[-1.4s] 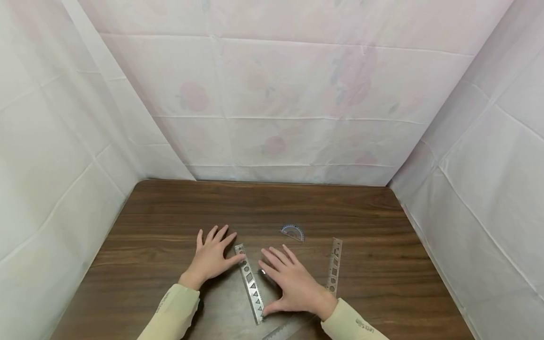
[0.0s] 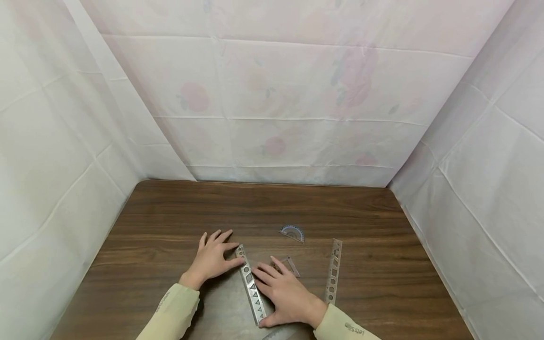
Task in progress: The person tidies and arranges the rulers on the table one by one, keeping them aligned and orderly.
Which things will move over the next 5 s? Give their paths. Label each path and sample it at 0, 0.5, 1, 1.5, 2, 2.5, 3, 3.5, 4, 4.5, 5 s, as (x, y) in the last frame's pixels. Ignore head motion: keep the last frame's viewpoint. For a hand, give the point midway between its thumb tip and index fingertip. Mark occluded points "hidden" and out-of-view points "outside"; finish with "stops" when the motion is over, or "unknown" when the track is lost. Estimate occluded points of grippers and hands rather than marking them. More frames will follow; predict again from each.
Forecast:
clear stencil ruler with triangle cutouts: (251, 282) (250, 276) (251, 261) (248, 246) (245, 236) (238, 221) (229, 202) (222, 197) (216, 206) (216, 210) (216, 214)
left hand: (233, 253) (234, 243) (235, 228) (231, 214) (228, 203) (224, 195) (216, 196) (210, 203) (205, 212) (204, 218) (202, 223)
right hand: (247, 303) (247, 300) (248, 286) (247, 274) (245, 267) (233, 250) (220, 228) (212, 219) (207, 224) (204, 227) (203, 232)

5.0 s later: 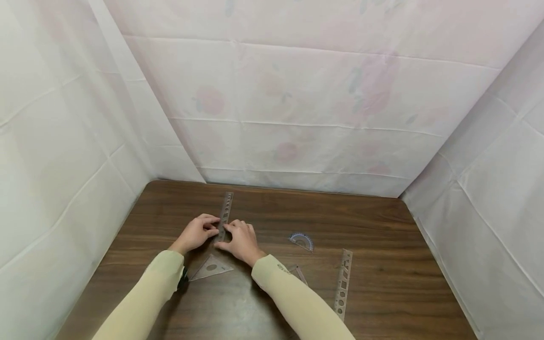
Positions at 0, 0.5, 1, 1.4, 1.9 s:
right hand: (211, 236) (213, 236) (213, 236) (213, 236) (227, 227)

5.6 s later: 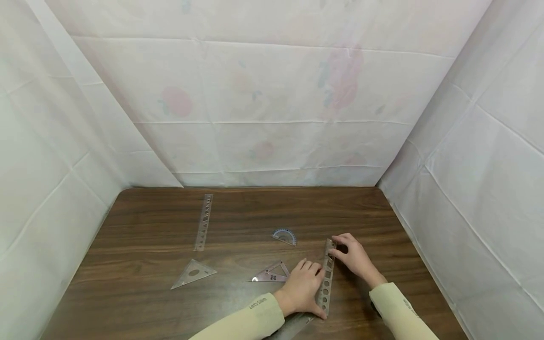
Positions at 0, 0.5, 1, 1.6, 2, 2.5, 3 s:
clear stencil ruler with round cutouts: (326, 278) (329, 271) (333, 253) (323, 229) (310, 215) (292, 209) (265, 206)
left hand: (319, 295) (321, 290) (323, 272) (315, 248) (302, 232) (283, 224) (257, 218)
right hand: (325, 245) (330, 238) (334, 221) (323, 217) (307, 222) (288, 215) (262, 213)

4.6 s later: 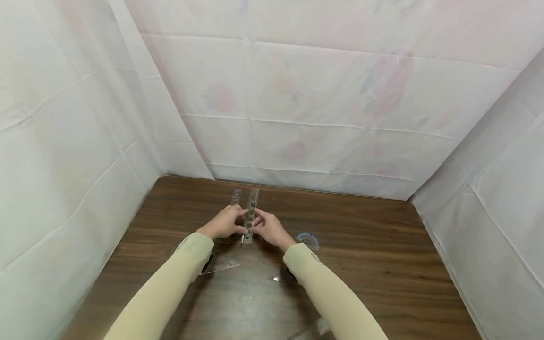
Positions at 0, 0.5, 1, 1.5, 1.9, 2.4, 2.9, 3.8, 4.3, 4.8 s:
clear stencil ruler with round cutouts: (251, 215) (244, 218) (242, 216) (242, 215) (241, 215) (240, 215) (241, 215) (244, 212) stops
left hand: (241, 221) (236, 223) (233, 223) (232, 226) (230, 225) (230, 223) (230, 226) (230, 227) (238, 223) (250, 231)
right hand: (244, 219) (239, 221) (238, 224) (236, 225) (235, 224) (235, 224) (244, 222) (250, 223) (261, 218) (278, 222)

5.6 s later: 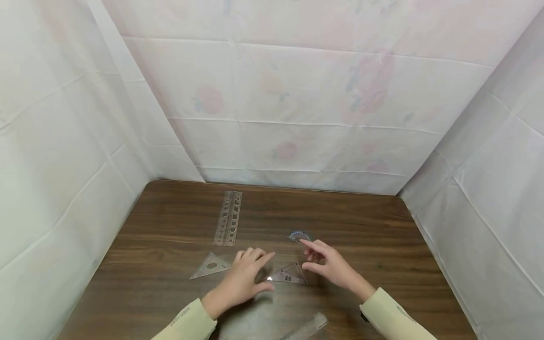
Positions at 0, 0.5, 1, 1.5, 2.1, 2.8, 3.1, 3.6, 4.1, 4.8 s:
short frosted plastic ruler: (305, 330) (305, 330) (305, 330) (305, 330) (299, 329) (296, 315) (296, 300) (298, 287) (300, 268) (289, 229)
left hand: (267, 273) (282, 312) (285, 330) (285, 333) (287, 337) (284, 325) (283, 310) (285, 296) (287, 272) (277, 236)
right hand: (294, 255) (303, 287) (307, 317) (307, 324) (309, 323) (312, 307) (312, 291) (312, 278) (313, 252) (296, 224)

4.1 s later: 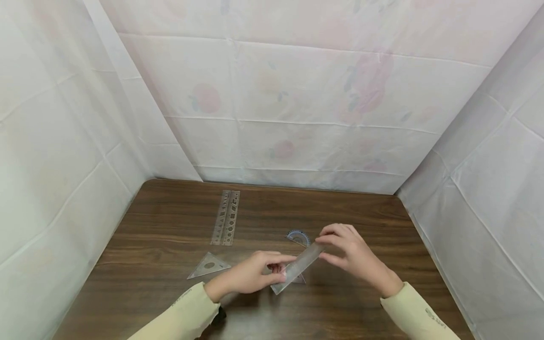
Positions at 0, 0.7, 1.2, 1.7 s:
short frosted plastic ruler: (298, 267) (287, 228) (280, 221) (270, 217)
left hand: (285, 271) (275, 235) (269, 229) (259, 225)
right hand: (311, 251) (294, 223) (274, 220) (264, 215)

